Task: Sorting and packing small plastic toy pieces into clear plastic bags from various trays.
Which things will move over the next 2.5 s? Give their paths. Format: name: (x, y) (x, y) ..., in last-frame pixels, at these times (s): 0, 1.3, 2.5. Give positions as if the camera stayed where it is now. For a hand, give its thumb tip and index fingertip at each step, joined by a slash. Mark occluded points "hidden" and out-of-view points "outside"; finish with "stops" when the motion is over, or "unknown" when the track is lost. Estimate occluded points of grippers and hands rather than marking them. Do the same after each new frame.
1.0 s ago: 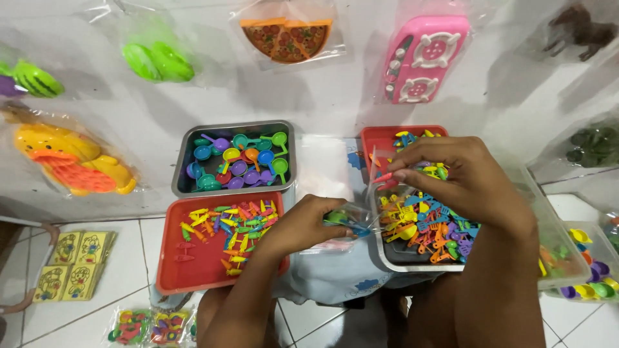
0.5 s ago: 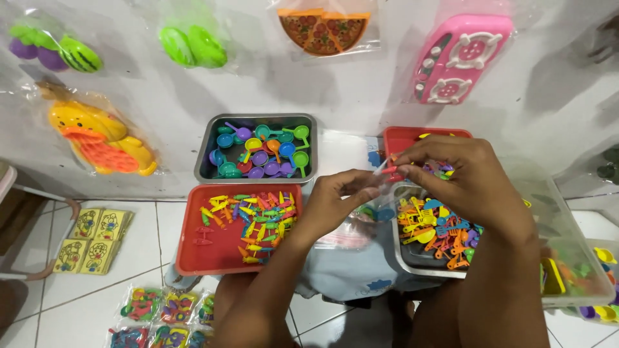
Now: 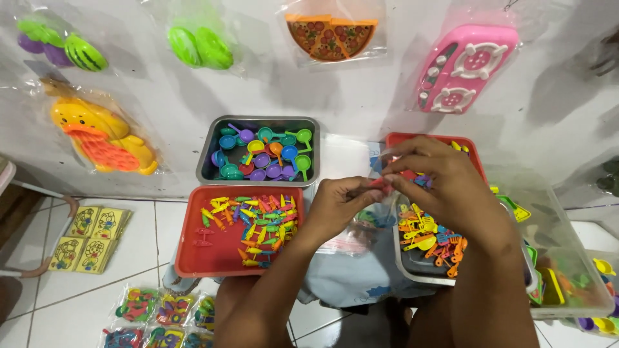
small clear plastic bag with toy pieces: (368, 210) (357, 189) (355, 211)
small red plastic toy piece: (379, 182) (364, 150) (372, 167)
left hand: (377, 196)/(383, 187) (364, 187)/(362, 172) (368, 197)/(372, 189)
right hand: (392, 184)/(387, 175) (374, 163)/(372, 153) (393, 158)/(392, 153)

